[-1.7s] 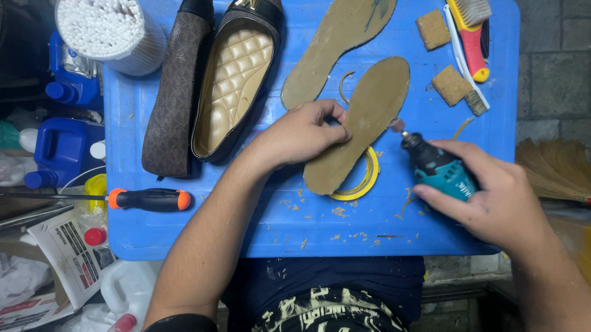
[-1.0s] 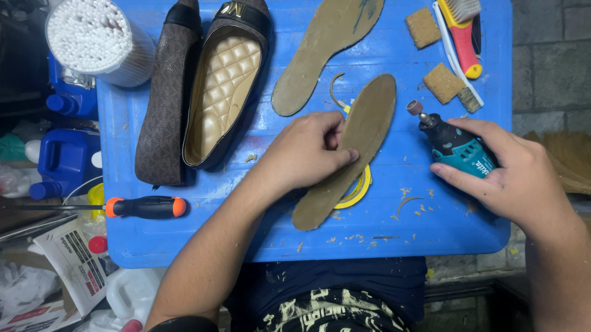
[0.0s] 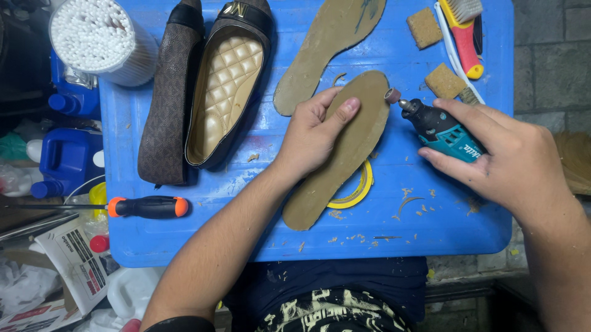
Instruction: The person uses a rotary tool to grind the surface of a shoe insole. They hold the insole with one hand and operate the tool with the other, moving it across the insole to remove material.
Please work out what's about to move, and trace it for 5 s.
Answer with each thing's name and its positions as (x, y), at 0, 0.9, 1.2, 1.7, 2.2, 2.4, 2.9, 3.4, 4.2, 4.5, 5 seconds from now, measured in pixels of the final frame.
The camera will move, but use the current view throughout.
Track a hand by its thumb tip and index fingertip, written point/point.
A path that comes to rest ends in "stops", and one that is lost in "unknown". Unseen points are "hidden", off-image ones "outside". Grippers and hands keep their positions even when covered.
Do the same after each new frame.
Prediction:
teal and black rotary tool: (448, 136) (442, 133) (438, 140) (435, 143) (429, 148) (425, 158) (415, 166) (415, 166) (407, 172) (425, 152) (399, 180)
right hand: (425, 156)/(442, 101) (420, 153)/(435, 101) (414, 159)/(427, 108) (415, 162)/(427, 114) (411, 165)/(421, 118) (406, 176)/(414, 128) (399, 183)/(402, 137) (399, 184)/(405, 137) (395, 192)/(399, 146) (409, 169)/(420, 123) (388, 198)/(388, 154)

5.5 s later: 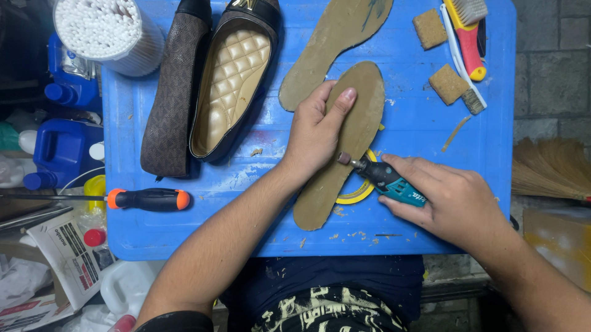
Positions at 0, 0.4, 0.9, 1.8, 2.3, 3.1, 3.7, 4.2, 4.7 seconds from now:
tan shoe insole: (344, 144) (344, 146) (347, 131) (359, 124) (353, 115) stops
teal and black rotary tool: (395, 184) (400, 181) (446, 161) (434, 154) (422, 143) (412, 155) (407, 163) (399, 173) (398, 175)
left hand: (350, 93)/(358, 95) (352, 92)/(360, 91) (354, 112)/(358, 93) (351, 102)/(365, 98) (350, 93)/(357, 108) (351, 92)/(357, 105) (351, 93)/(358, 108) (354, 92)/(356, 108) (349, 93)/(358, 110)
right hand: (384, 201)/(386, 161) (389, 201)/(391, 156) (422, 179)/(439, 126) (417, 172)/(426, 124) (403, 161)/(414, 113) (398, 174)/(401, 127) (394, 183)/(397, 137) (390, 191)/(390, 149) (389, 193)/(388, 150)

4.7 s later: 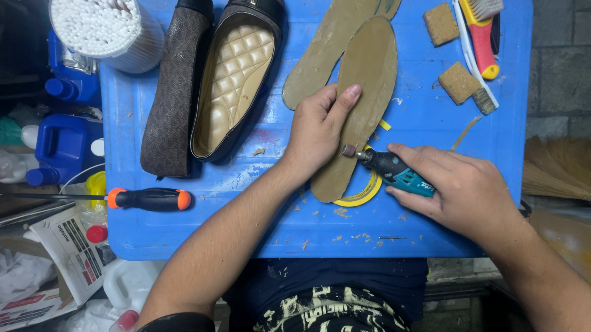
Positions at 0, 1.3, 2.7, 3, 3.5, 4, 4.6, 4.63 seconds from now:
tan shoe insole: (359, 111) (367, 96) (369, 103) (369, 103) (383, 82) (373, 103) stops
teal and black rotary tool: (402, 174) (440, 158) (410, 170) (408, 173) (466, 176) (438, 159) (417, 162) (417, 163)
left hand: (354, 90)/(362, 107) (358, 106)/(360, 74) (358, 98)/(364, 106) (358, 99)/(364, 106) (354, 140)/(370, 87) (358, 111)/(358, 104) (358, 107)/(355, 106) (358, 107)/(355, 106)
right hand: (392, 192)/(393, 148) (421, 175)/(434, 125) (398, 194)/(400, 144) (393, 194)/(396, 145) (442, 194)/(460, 144) (418, 178)/(431, 126) (401, 183)/(406, 134) (400, 184)/(404, 136)

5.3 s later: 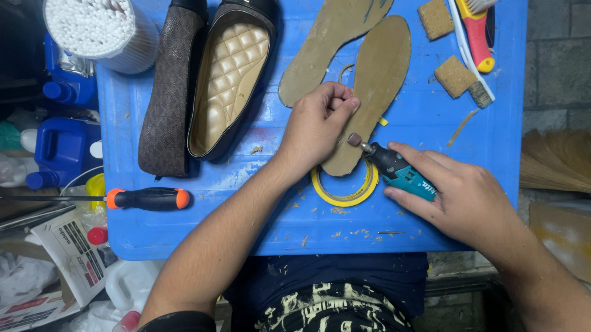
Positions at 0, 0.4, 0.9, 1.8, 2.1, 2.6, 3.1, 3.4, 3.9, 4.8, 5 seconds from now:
tan shoe insole: (370, 96) (370, 95) (368, 93) (368, 91) (368, 92) (375, 93) (320, 131) (316, 142) (322, 151) stops
teal and black rotary tool: (404, 174) (396, 189) (390, 194) (408, 179) (396, 188) (472, 171) (516, 154) (454, 142) (424, 120) (418, 129) (417, 132)
left hand: (356, 102)/(352, 102) (353, 103)/(349, 101) (353, 100)/(348, 100) (353, 101)/(347, 99) (353, 100)/(347, 99) (337, 149)/(353, 85) (284, 46)/(309, 50) (331, 72)/(338, 73) (346, 80)/(352, 71) (345, 81)/(351, 77) (346, 82)/(351, 78)
right hand: (389, 196)/(391, 144) (385, 210)/(384, 163) (380, 213)/(379, 166) (393, 199)/(396, 149) (386, 208)/(387, 161) (445, 191)/(470, 131) (484, 169)/(521, 117) (434, 163)/(449, 107) (407, 142)/(415, 88) (402, 151)/(409, 100) (403, 151)/(408, 102)

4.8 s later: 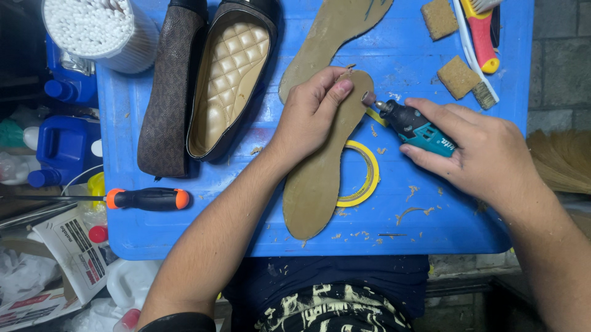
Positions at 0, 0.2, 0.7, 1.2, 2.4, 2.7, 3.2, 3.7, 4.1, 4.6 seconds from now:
tan shoe insole: (325, 155) (325, 155) (325, 154) (324, 152) (325, 152) (325, 152) (327, 152) (331, 149) (338, 167) (353, 123)
teal and black rotary tool: (421, 132) (421, 134) (417, 139) (411, 142) (401, 154) (393, 162) (396, 163) (420, 161) (438, 161) (427, 144)
left hand: (348, 83)/(354, 79) (349, 84)/(354, 80) (348, 83)/(354, 78) (345, 81)/(350, 75) (342, 76)/(344, 72) (343, 75)/(346, 70) (343, 77)/(345, 72) (348, 91)/(346, 79) (353, 161)/(343, 130) (358, 98)/(354, 96)
right hand: (405, 153)/(413, 103) (406, 154)/(411, 104) (403, 158)/(405, 109) (397, 162)/(400, 112) (389, 172)/(393, 123) (384, 180)/(381, 135) (386, 180)/(385, 135) (406, 179)/(407, 130) (419, 181)/(426, 131) (412, 164)/(419, 112)

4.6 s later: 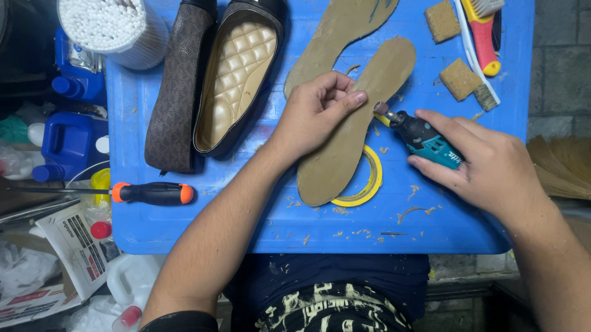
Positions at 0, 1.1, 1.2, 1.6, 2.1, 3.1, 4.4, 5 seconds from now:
tan shoe insole: (356, 122) (355, 121) (355, 121) (355, 120) (355, 122) (356, 119) (357, 96) (366, 83)
teal and black rotary tool: (429, 143) (421, 145) (418, 149) (422, 144) (416, 154) (416, 157) (445, 148) (428, 138)
left hand: (362, 96)/(358, 95) (362, 96)/(359, 90) (361, 96)/(357, 91) (362, 95)/(359, 90) (362, 96)/(359, 93) (359, 92)/(354, 92) (357, 104)/(362, 79) (361, 95)/(360, 72)
right hand: (414, 163)/(422, 112) (407, 164)/(411, 115) (408, 167)/(408, 120) (408, 165)/(412, 116) (407, 171)/(405, 128) (406, 176)/(406, 134) (426, 167)/(438, 117) (412, 156)/(419, 104)

